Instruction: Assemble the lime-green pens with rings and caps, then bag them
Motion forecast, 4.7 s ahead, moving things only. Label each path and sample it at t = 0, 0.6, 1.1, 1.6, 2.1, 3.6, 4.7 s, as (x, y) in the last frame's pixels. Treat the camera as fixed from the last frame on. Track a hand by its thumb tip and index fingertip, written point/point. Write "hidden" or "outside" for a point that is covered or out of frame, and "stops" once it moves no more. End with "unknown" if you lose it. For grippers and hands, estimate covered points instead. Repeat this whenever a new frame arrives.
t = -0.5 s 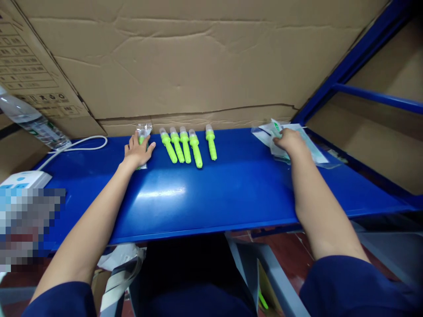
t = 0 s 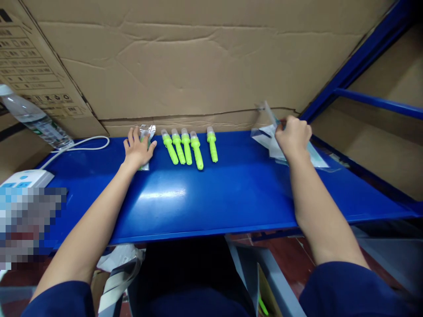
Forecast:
clear plastic bag with white-green insert: (272, 122) (202, 129) (212, 125) (205, 140) (191, 146) (162, 124) (158, 123)
lime-green pen with clear cap: (212, 144) (212, 144) (212, 144) (212, 144) (212, 144) (197, 150) (194, 149)
left hand: (155, 142)/(149, 135) (177, 144)/(175, 137) (197, 156)/(198, 145) (188, 156)/(189, 152) (183, 162)/(181, 158) (174, 140)/(162, 136) (184, 140)/(175, 137)
right hand: (280, 126)/(279, 123) (220, 132)/(216, 131) (223, 130)/(221, 129) (225, 127)/(229, 130) (217, 135)/(211, 144) (207, 153)/(208, 145) (197, 157)/(206, 154)

